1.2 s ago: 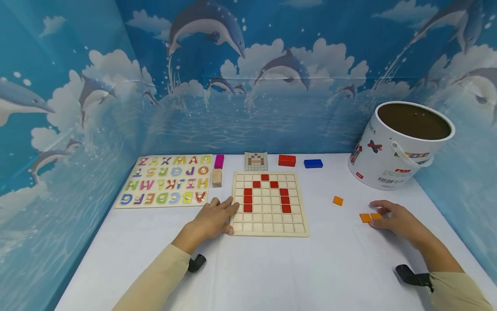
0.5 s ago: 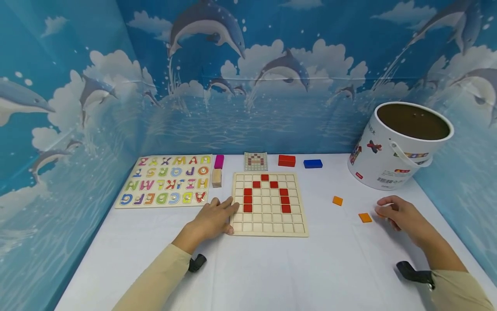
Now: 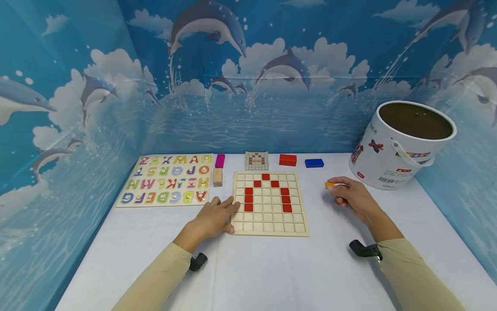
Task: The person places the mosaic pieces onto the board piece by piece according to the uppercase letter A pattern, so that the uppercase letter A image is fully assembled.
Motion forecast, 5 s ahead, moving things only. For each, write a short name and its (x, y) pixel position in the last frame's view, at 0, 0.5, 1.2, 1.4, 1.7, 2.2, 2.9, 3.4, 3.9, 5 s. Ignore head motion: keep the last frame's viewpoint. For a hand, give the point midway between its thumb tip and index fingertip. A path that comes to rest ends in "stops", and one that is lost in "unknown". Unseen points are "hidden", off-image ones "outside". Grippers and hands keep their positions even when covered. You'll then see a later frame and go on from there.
orange square mosaic tile: (329, 184) (265, 190) (258, 199) stops
orange square mosaic tile: (339, 200) (339, 200) (339, 200) (339, 200) (339, 200) (339, 200) (338, 201) (336, 200) (322, 184) (267, 199)
right hand: (334, 185) (272, 189) (267, 199) (283, 194) (333, 188) (357, 194) (343, 200) (343, 198) (329, 183) (274, 200)

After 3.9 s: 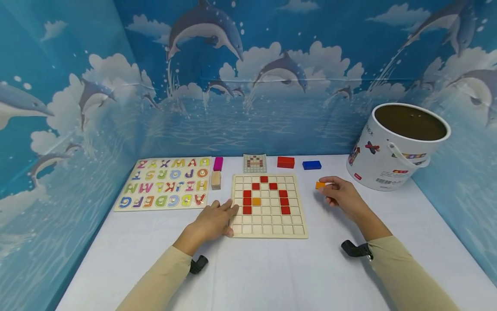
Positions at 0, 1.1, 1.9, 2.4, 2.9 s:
orange square mosaic tile: (320, 185) (265, 201) stops
orange square mosaic tile: (364, 218) (364, 218) (364, 218) (364, 218) (348, 209)
right hand: (327, 185) (273, 202) (366, 209) (372, 219) (353, 203)

